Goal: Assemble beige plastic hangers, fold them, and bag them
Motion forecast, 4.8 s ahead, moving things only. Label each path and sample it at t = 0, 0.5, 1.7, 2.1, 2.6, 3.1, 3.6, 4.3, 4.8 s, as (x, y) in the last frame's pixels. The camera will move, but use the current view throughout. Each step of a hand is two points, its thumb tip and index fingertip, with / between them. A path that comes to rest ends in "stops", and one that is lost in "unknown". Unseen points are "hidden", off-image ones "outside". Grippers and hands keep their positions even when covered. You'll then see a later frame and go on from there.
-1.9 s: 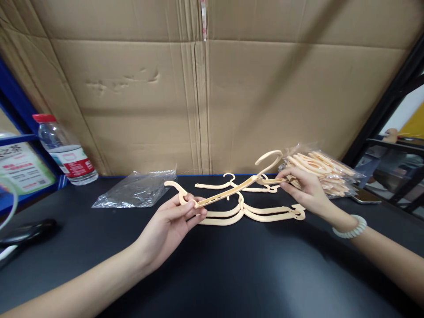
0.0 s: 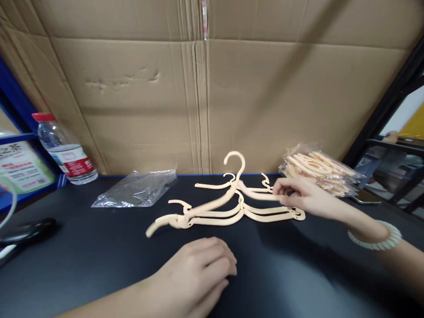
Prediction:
beige folding plastic hanger: (236, 185) (241, 223) (238, 212) stops
beige folding plastic hanger: (229, 184) (229, 184) (229, 184) (229, 184) (229, 184) (229, 184) (229, 184) (233, 181) (243, 172)
beige hanger end piece: (267, 184) (267, 184) (266, 183) (267, 183) (266, 178) (244, 183) (230, 235) (201, 211) (176, 201)
left hand: (224, 276)/(239, 277) (222, 279)/(237, 276) (221, 273)/(238, 260) (221, 272)/(237, 259) (220, 272)/(236, 260) (221, 266)/(239, 246) (220, 261)/(237, 234) (210, 222)/(199, 216) (196, 205)/(193, 209)
right hand: (279, 198)/(279, 202) (282, 239)/(281, 233) (272, 192)/(263, 189) (272, 192)/(266, 193) (273, 186)/(264, 183) (259, 196)/(256, 191) (255, 203)/(250, 200) (269, 190)/(268, 191) (280, 179)/(278, 180)

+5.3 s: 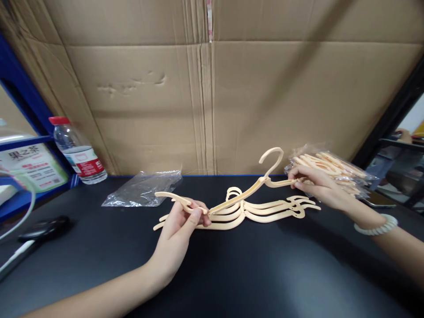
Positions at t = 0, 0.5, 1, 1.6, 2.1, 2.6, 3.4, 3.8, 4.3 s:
beige folding plastic hanger: (265, 178) (267, 179) (268, 179) (268, 181) (269, 184) (258, 186) (259, 184) (257, 191) (242, 177)
beige hanger end piece: (184, 202) (189, 206) (191, 210) (193, 208) (193, 208) (190, 208) (189, 208) (190, 212) (176, 207)
left hand: (202, 207)/(199, 212) (212, 211)/(208, 214) (214, 214)/(212, 221) (212, 213)/(208, 217) (213, 213)/(205, 220) (210, 212)/(201, 220) (209, 215)/(201, 220) (209, 224)/(201, 224) (201, 211)/(192, 213)
right hand: (293, 181)/(294, 184) (293, 182)/(295, 185) (296, 180)/(297, 183) (297, 179)/(297, 181) (298, 179)/(298, 181) (294, 181)/(294, 183) (296, 179)/(296, 181) (295, 182)/(294, 184) (285, 191)/(288, 192)

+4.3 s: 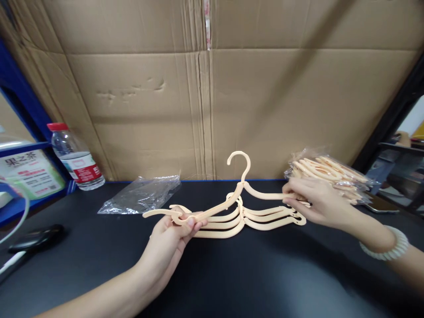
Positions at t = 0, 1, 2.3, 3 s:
beige folding plastic hanger: (243, 221) (243, 221) (238, 194) (236, 195)
beige folding plastic hanger: (242, 184) (244, 225) (238, 198) (238, 198)
beige hanger end piece: (174, 216) (170, 238) (183, 205) (183, 203)
beige folding plastic hanger: (242, 215) (242, 215) (238, 190) (236, 191)
beige folding plastic hanger: (242, 208) (242, 208) (238, 187) (236, 188)
left hand: (199, 220)/(190, 222) (224, 277)/(235, 270) (221, 245)/(223, 212) (216, 238)/(221, 211)
right hand: (286, 198)/(288, 200) (301, 239)/(298, 238) (268, 206)/(257, 204) (269, 201)/(263, 202)

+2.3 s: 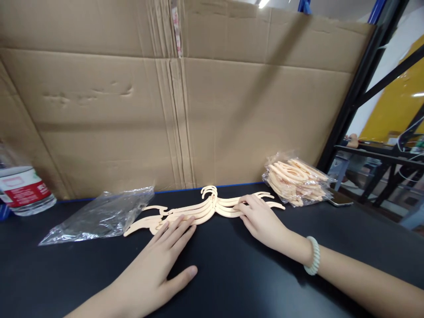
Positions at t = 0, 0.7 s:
left hand: (195, 265)/(198, 227) (190, 258)/(196, 225)

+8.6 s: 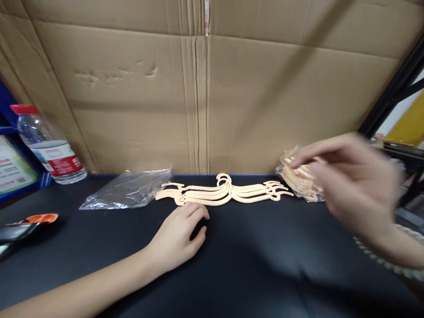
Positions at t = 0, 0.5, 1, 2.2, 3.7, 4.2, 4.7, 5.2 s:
beige folding plastic hanger: (231, 196) (232, 198) (240, 181) (233, 211) (234, 212) (235, 208) (232, 226) (226, 254)
beige hanger end piece: (178, 198) (178, 198) (178, 206) hidden (199, 204) (199, 202) (201, 207) (216, 213)
left hand: (200, 227)/(208, 223) (202, 225)/(210, 222) (203, 225)/(211, 222) (203, 218)/(208, 214) (205, 206)/(203, 206) (204, 203)/(201, 203) (206, 208)/(200, 207) (216, 215)/(206, 208)
right hand: (284, 174)/(278, 170) (265, 203)/(260, 202) (270, 197)/(269, 198) (271, 202)/(266, 200) (271, 203)/(263, 191) (267, 209)/(261, 207) (267, 204)/(263, 196) (259, 228)/(251, 224)

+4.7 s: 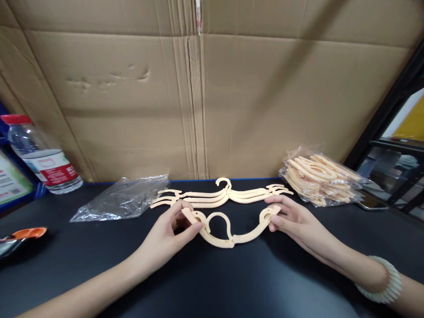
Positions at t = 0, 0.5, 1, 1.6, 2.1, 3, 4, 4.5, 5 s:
beige folding plastic hanger: (229, 197) (229, 197) (229, 197) (229, 197) (229, 197) (229, 197) (235, 204) (257, 177) (235, 206)
beige folding plastic hanger: (232, 241) (224, 278) (235, 281) (246, 270) (246, 271) (236, 260) stops
beige hanger end piece: (197, 219) (213, 225) (221, 230) (234, 223) (232, 224) (227, 229) (225, 226) (225, 226) hidden
left hand: (202, 220)/(195, 219) (213, 230)/(202, 220) (219, 239)/(209, 242) (224, 266)/(238, 237) (222, 264)/(237, 239) (211, 265)/(226, 250) (203, 251)/(216, 236) (199, 230)/(200, 208) (205, 252)/(215, 212)
right hand: (270, 214)/(266, 204) (262, 245)/(252, 239) (268, 280)/(240, 257) (272, 299)/(240, 244) (272, 306)/(252, 270) (268, 259)/(243, 239) (270, 213)/(268, 215) (281, 198)/(283, 199) (272, 217)/(268, 213)

